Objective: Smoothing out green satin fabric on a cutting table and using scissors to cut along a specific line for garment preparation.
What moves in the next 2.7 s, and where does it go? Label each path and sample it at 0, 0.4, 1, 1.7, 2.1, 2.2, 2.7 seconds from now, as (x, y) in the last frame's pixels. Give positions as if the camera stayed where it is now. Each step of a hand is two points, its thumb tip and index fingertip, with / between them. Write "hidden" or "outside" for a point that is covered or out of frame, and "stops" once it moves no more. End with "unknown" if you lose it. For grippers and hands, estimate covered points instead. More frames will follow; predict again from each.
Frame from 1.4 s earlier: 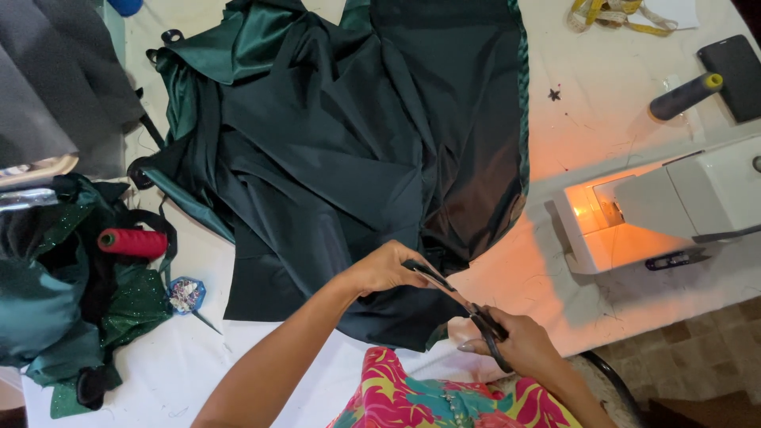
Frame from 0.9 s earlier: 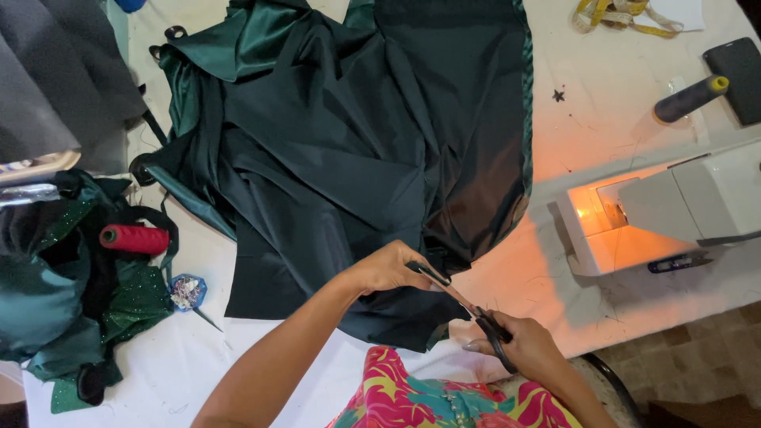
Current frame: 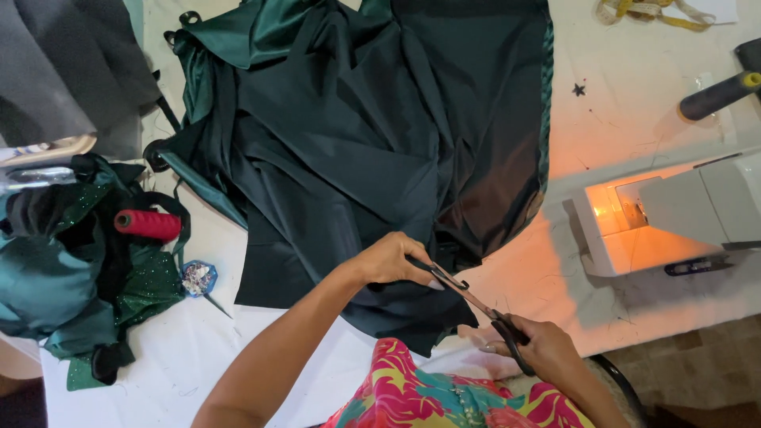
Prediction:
right hand: (489, 345)/(495, 326) (491, 330)/(499, 325) (475, 340)/(489, 328) (474, 336)/(481, 314) (473, 348)/(487, 318) (472, 347)/(488, 318) (478, 335)/(485, 317)

